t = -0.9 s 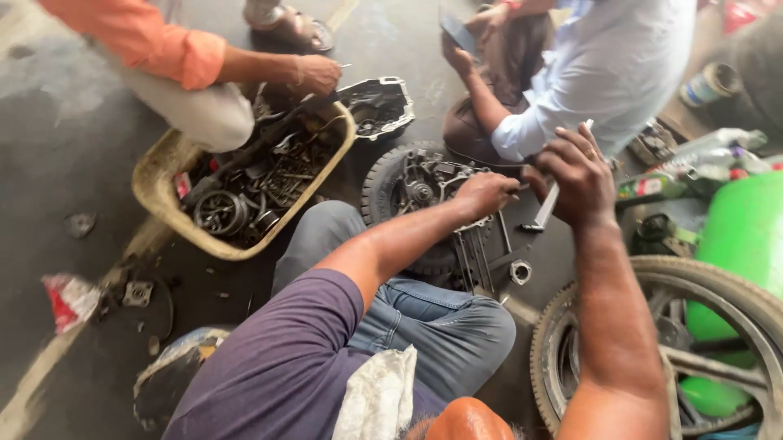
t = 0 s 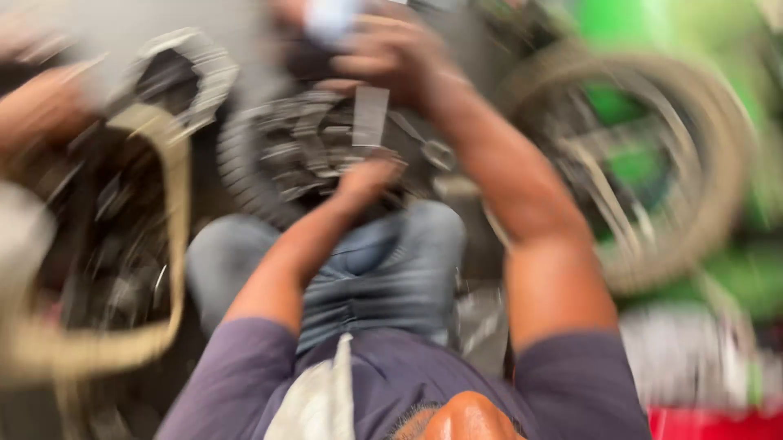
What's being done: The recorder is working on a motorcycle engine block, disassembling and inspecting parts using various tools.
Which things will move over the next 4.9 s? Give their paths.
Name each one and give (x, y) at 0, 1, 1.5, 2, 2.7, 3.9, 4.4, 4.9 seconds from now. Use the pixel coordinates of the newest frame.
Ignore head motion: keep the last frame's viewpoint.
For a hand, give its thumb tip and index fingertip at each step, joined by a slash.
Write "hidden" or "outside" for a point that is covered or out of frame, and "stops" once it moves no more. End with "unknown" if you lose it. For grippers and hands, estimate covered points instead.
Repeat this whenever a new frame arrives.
metal T-handle socket wrench: (369, 115) hidden hidden (337, 61) (451, 97) hidden hidden hidden
left hand: (383, 177)/(395, 165) (394, 173)/(402, 151) (390, 170)/(393, 151) (379, 162)/(384, 141) (360, 166)/(362, 132) (551, 207)/(592, 143) (510, 185)/(526, 143) (550, 367)/(632, 336)

